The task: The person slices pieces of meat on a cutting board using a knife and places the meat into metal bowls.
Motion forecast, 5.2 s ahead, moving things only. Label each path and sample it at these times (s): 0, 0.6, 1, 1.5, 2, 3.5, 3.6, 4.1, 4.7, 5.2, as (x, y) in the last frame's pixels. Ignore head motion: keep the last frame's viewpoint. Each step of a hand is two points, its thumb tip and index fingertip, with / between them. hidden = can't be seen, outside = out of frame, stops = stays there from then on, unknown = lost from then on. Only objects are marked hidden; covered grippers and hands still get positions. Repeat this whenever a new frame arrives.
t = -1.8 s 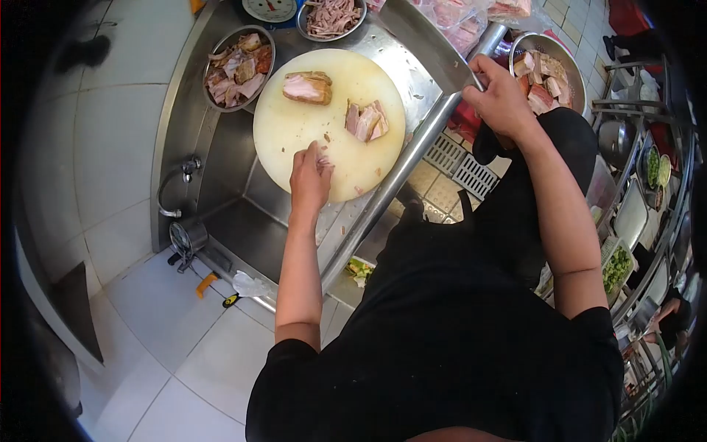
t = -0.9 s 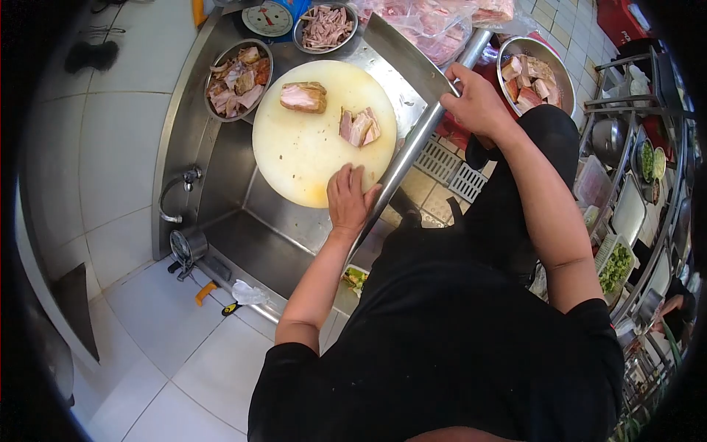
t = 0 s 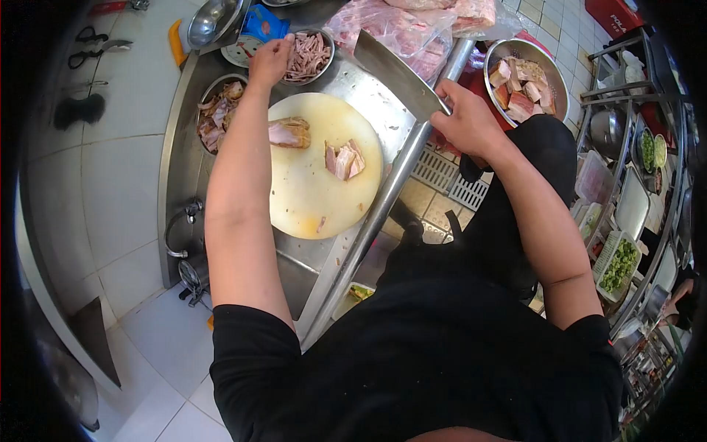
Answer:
steel cleaver: (400, 75) (404, 70) (392, 84) (386, 101) (336, 188) (327, 199) (323, 198) (325, 201) (311, 215) (372, 83)
pork belly block with brown skin: (288, 133) (286, 129) (251, 144) (272, 169) (322, 205) (333, 210) (335, 210) (275, 230) (254, 248) (262, 201)
left hand: (289, 36)/(281, 44) (303, 141)/(264, 120) (247, 150)/(250, 134) (275, 177)/(258, 162) (331, 226)/(303, 191) (345, 222)/(321, 194) (350, 225)/(325, 196) (263, 260)/(272, 207) (275, 268)/(234, 223) (268, 217)/(249, 182)
right hand: (435, 116)/(440, 101) (439, 112)/(444, 96) (430, 126)/(435, 110) (429, 137)/(428, 121) (383, 219)/(383, 204) (366, 230)/(366, 220) (363, 229)/(364, 219) (366, 224)/(361, 208) (373, 228)/(355, 211) (418, 142)/(412, 120)

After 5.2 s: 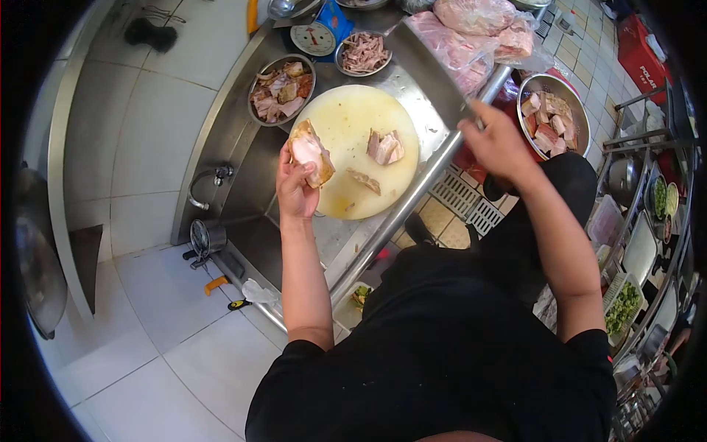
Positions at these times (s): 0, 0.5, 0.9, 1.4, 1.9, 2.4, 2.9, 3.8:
steel cleaver: (431, 72) (355, 184) (350, 191) (345, 189) (359, 184) (374, 174) (580, 77) (619, 77)
pork belly block with brown skin: (310, 154) (345, 202) (344, 203) (339, 202) (318, 188) (321, 191) (306, 165) hidden
left hand: (315, 166)/(302, 135) (351, 213)/(340, 190) (351, 212)/(342, 188) (347, 208)/(337, 188) (305, 184)/(308, 178) (318, 212)/(303, 196) (319, 171)/(310, 164) (340, 115)/(330, 108)
right hand: (462, 125)/(457, 110) (401, 218)/(399, 205) (397, 226)/(394, 212) (388, 216)/(386, 208) (401, 218)/(402, 209) (416, 211)/(416, 200) (571, 102)/(572, 101) (605, 93)/(607, 92)

